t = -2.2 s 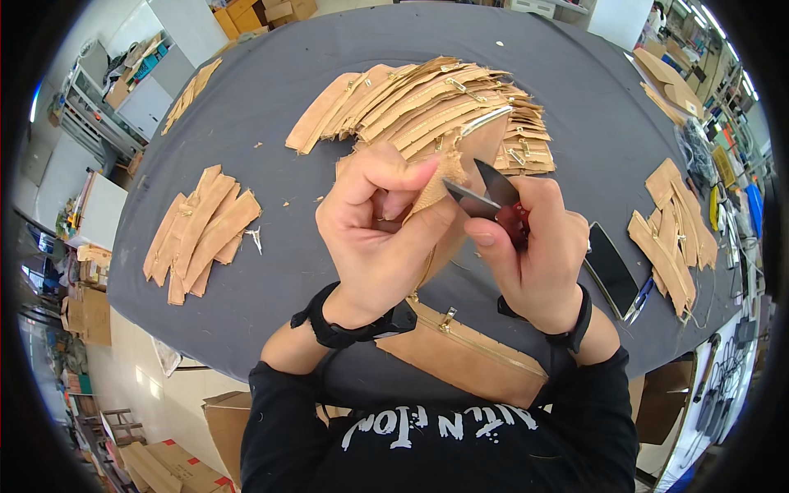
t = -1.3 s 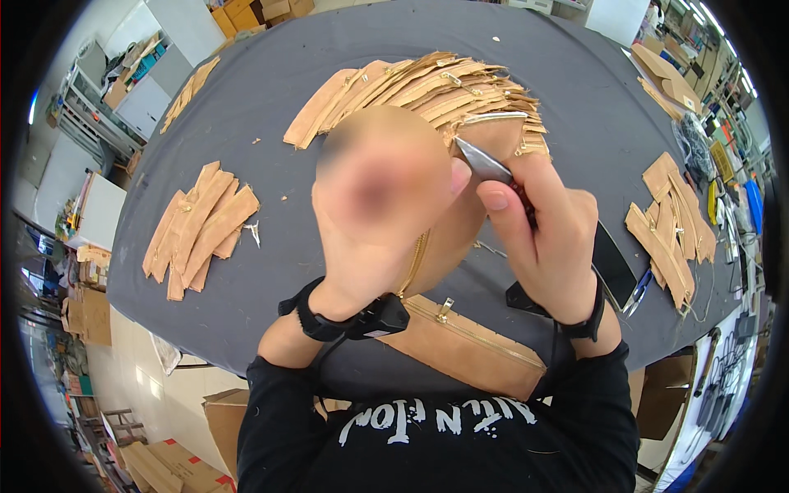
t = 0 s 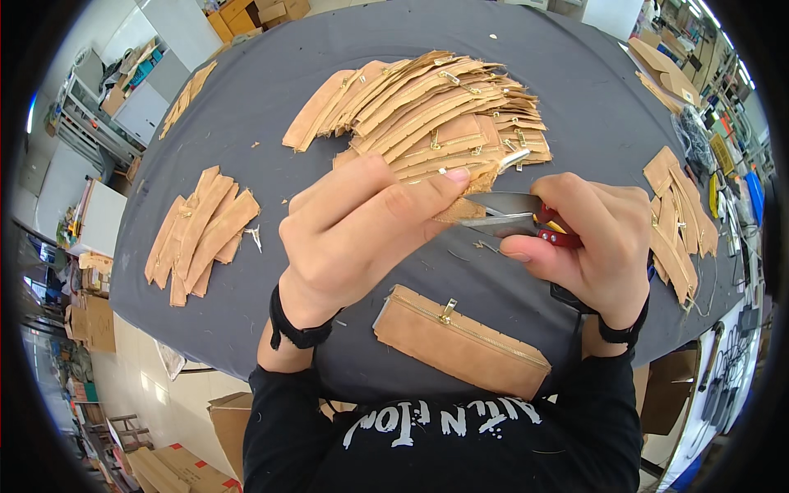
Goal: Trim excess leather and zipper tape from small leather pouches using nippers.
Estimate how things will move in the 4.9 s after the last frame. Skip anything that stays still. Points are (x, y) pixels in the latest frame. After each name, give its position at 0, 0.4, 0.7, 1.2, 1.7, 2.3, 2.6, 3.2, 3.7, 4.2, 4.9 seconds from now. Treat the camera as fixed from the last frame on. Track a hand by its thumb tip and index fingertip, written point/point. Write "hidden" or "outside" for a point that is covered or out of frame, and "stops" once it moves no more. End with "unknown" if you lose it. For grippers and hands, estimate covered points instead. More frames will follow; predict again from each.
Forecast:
red-handled thread nippers: (534, 217) (532, 216) (545, 212) (541, 158) (627, 83) (629, 98) (618, 118) (510, 124) (535, 110) (520, 155) (541, 123)
tan leather zipper pouch: (454, 197) (456, 196) (446, 192) (430, 169) (461, 367) (449, 353) stops
tan leather zipper pouch: (313, 108) (313, 108) (313, 108) (313, 108) (313, 108) (313, 108) (336, 99) (305, 108) (502, 141) (442, 113) (448, 172)
left hand: (412, 198)/(432, 181) (439, 208)/(453, 171) (422, 196)/(443, 166) (393, 172)/(395, 159) (531, 334)/(519, 327) (340, 104)/(324, 91) (318, 139)/(291, 130) (320, 134)/(291, 135) (452, 202)/(449, 173) (428, 69)/(427, 52) (491, 137)/(474, 100)
right hand: (494, 263)/(548, 208) (496, 258)/(548, 209) (507, 247)/(557, 207) (537, 178)/(558, 172) (634, 100)/(624, 116) (637, 111)/(634, 133) (608, 111)/(620, 137) (500, 128)/(526, 139) (497, 101)/(506, 120) (486, 178)/(510, 159) (524, 133)/(543, 136)

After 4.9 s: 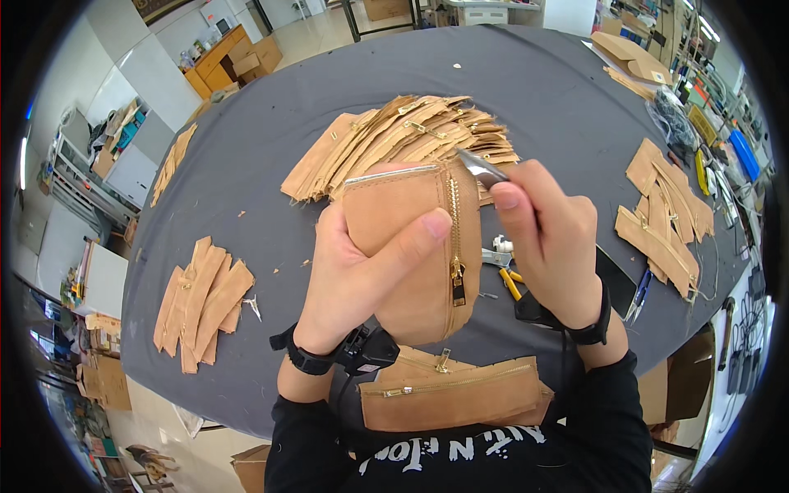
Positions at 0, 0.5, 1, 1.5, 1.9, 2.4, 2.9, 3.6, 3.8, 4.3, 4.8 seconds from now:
red-handled thread nippers: (498, 181) (503, 193) (491, 205) (477, 235) (481, 249) (501, 222) (468, 250) (513, 184) (521, 192) (464, 247) (482, 237)
tan leather zipper pouch: (413, 246) (410, 255) (408, 261) (415, 271) (414, 283) (418, 282) (415, 296) (422, 260) (401, 227) (405, 234) (352, 231)
left hand: (441, 220)/(426, 174) (404, 203)/(416, 173) (399, 194)/(429, 189) (415, 217)/(444, 214) (407, 219)/(434, 235) (399, 213)/(448, 221) (382, 246)/(464, 233) (456, 268)/(437, 254) (427, 218)/(402, 202) (422, 225)/(397, 201) (394, 213)/(388, 207)
right hand: (481, 198)/(504, 194) (467, 216)/(500, 188) (473, 225)/(497, 208) (456, 266)/(476, 237) (457, 280)/(487, 256) (474, 255)/(492, 237) (450, 280)/(465, 262) (508, 204)/(502, 212) (511, 213)/(517, 201) (442, 275)/(457, 221) (456, 259)/(475, 211)

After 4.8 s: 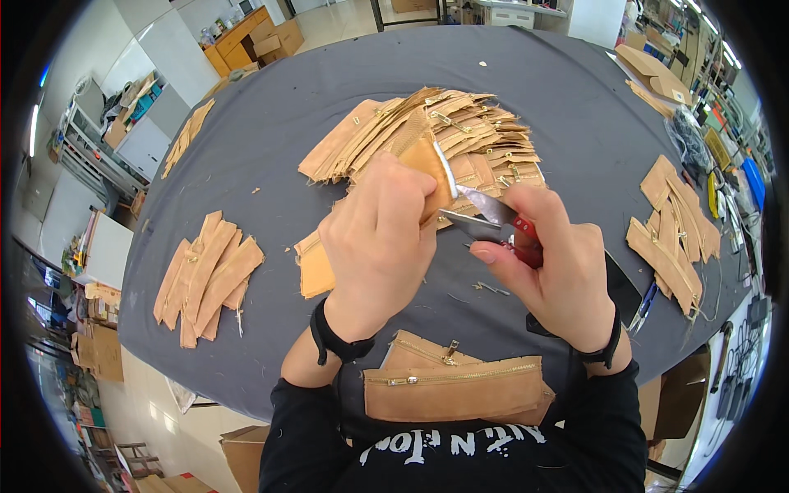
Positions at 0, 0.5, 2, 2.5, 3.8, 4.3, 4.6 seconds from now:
red-handled thread nippers: (510, 227) (509, 230) (487, 227) (539, 198) (626, 154) (604, 154) (567, 181)
tan leather zipper pouch: (382, 210) (375, 206) (383, 197) (384, 194) (445, 135) (402, 104) (391, 196)
left hand: (422, 197)/(421, 189) (406, 192)/(415, 186) (430, 175)/(421, 199) (436, 182)/(430, 198) (279, 110)/(325, 93) (298, 110)/(309, 88) (329, 125)/(341, 109)
right hand: (482, 247)/(506, 201) (488, 251)/(507, 210) (498, 225)/(493, 255) (529, 215)/(511, 222) (585, 139)/(605, 143) (578, 136)/(591, 137) (538, 173)/(559, 148)

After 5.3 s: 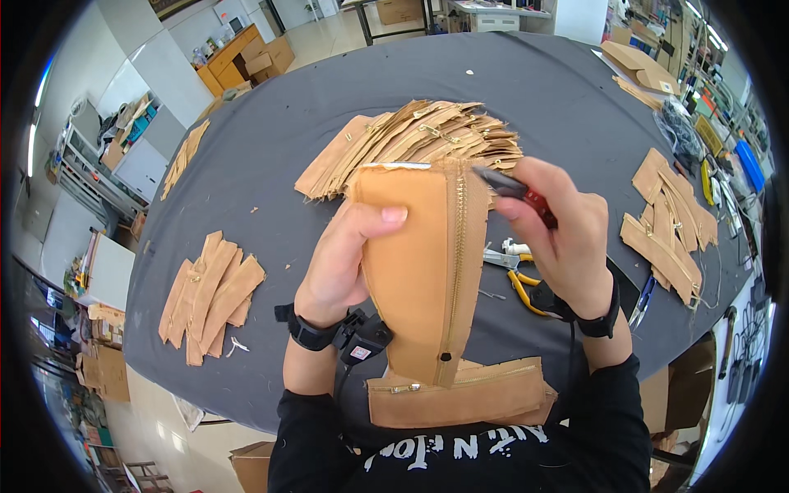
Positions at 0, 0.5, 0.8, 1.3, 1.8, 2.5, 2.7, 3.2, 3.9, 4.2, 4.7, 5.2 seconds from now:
red-handled thread nippers: (523, 192) (516, 205) (518, 200) (513, 204) (532, 200) (511, 206) (516, 197) (501, 226) (501, 219) (501, 221) (497, 222) (496, 216)
tan leather zipper pouch: (422, 265) (422, 267) (424, 267) (424, 266) (425, 261) (425, 259) (430, 259) (432, 253) (446, 244) (439, 238) (433, 213) (429, 186)
left hand: (387, 215)/(419, 177) (393, 219)/(419, 181) (400, 220)/(419, 180) (399, 215)/(421, 180) (399, 212)/(418, 178) (410, 212)/(431, 184) (423, 209)/(445, 188) (438, 199)/(418, 161) (475, 235)/(458, 195) (460, 220)/(442, 182) (440, 207)/(421, 180) (425, 212)/(429, 194)
right hand: (495, 209)/(516, 170) (490, 230)/(512, 181) (492, 219)/(514, 179) (479, 227)/(505, 180) (493, 216)/(516, 172) (480, 226)/(504, 183) (489, 213)/(509, 180) (472, 251)/(492, 197) (473, 238)/(495, 196) (474, 241)/(497, 198) (477, 239)/(496, 203) (488, 226)/(503, 211)

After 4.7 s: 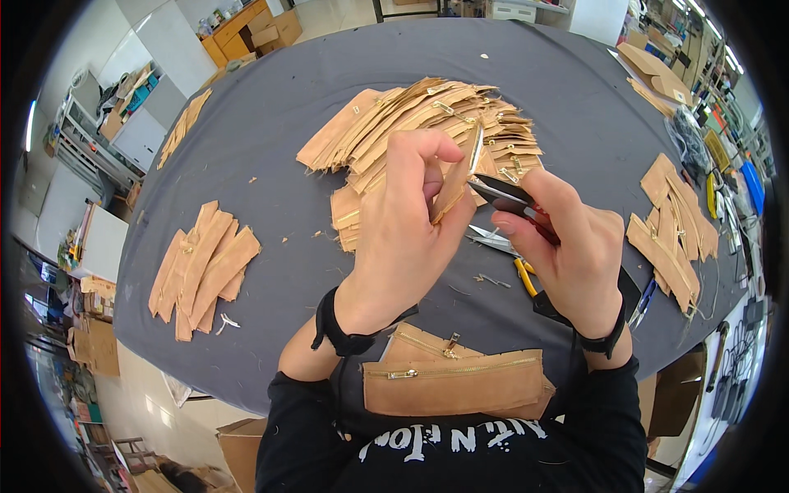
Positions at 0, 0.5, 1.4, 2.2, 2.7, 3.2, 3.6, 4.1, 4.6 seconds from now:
red-handled thread nippers: (523, 206) (521, 200) (529, 201) (532, 196) (540, 202) (535, 200) (529, 205) (526, 204) (539, 180)
tan leather zipper pouch: (454, 191) (451, 162) (423, 169) (435, 200) (447, 231) (467, 238) (477, 247) (479, 237) (478, 246)
left hand: (461, 185)/(445, 153) (444, 189)/(452, 169) (421, 189)/(424, 166) (478, 209)/(477, 212) (450, 186)/(434, 159) (456, 194)/(435, 199) (470, 220)/(458, 212) (479, 209)/(447, 210) (471, 203)/(439, 209)
right hand: (499, 222)/(524, 186) (510, 210)/(530, 195) (496, 223)/(526, 176) (494, 212)/(495, 193) (500, 220)/(495, 218) (550, 192)/(532, 215) (530, 216)/(529, 209) (529, 211)/(528, 206) (551, 185)/(543, 194)

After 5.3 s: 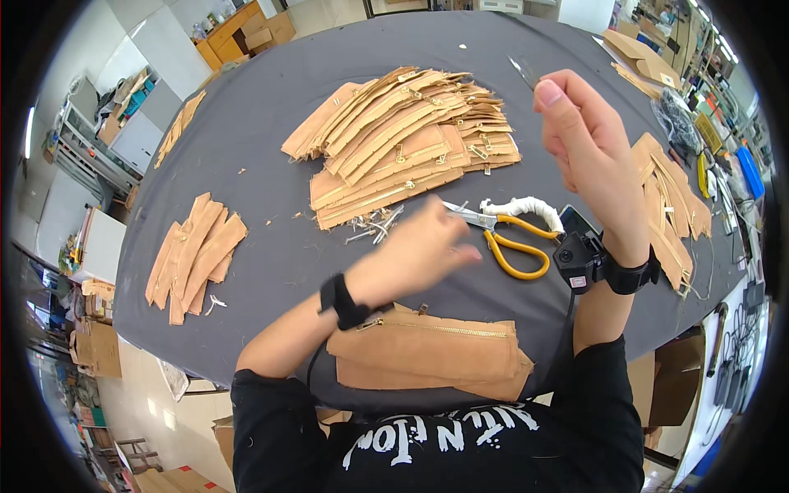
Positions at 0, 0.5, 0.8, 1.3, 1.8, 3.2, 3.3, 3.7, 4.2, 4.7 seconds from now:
red-handled thread nippers: (530, 79) (517, 97) (523, 103) (520, 101) (519, 108) (471, 176) (462, 189) (480, 176) (433, 205) (438, 208)
tan leather zipper pouch: (316, 121) (316, 121) (323, 105) (314, 101) (476, 84) (373, 186) (377, 205) (373, 209) (365, 263) (371, 294)
left hand: (467, 257)/(456, 236) (323, 117)/(297, 110) (317, 139)/(286, 141) (304, 126)/(292, 133) (411, 194)/(418, 190) (354, 161)/(398, 141) (375, 163)/(412, 161) (380, 159)/(412, 170) (297, 161)/(365, 212) (379, 166)/(407, 251)
right hand: (538, 85)/(530, 110) (516, 97)/(524, 113) (514, 97)/(526, 114) (504, 94)/(521, 113) (466, 103)/(482, 97) (454, 199)/(458, 175) (445, 217)/(448, 186) (454, 203)/(464, 179) (413, 226)/(421, 204) (427, 244)/(452, 184)

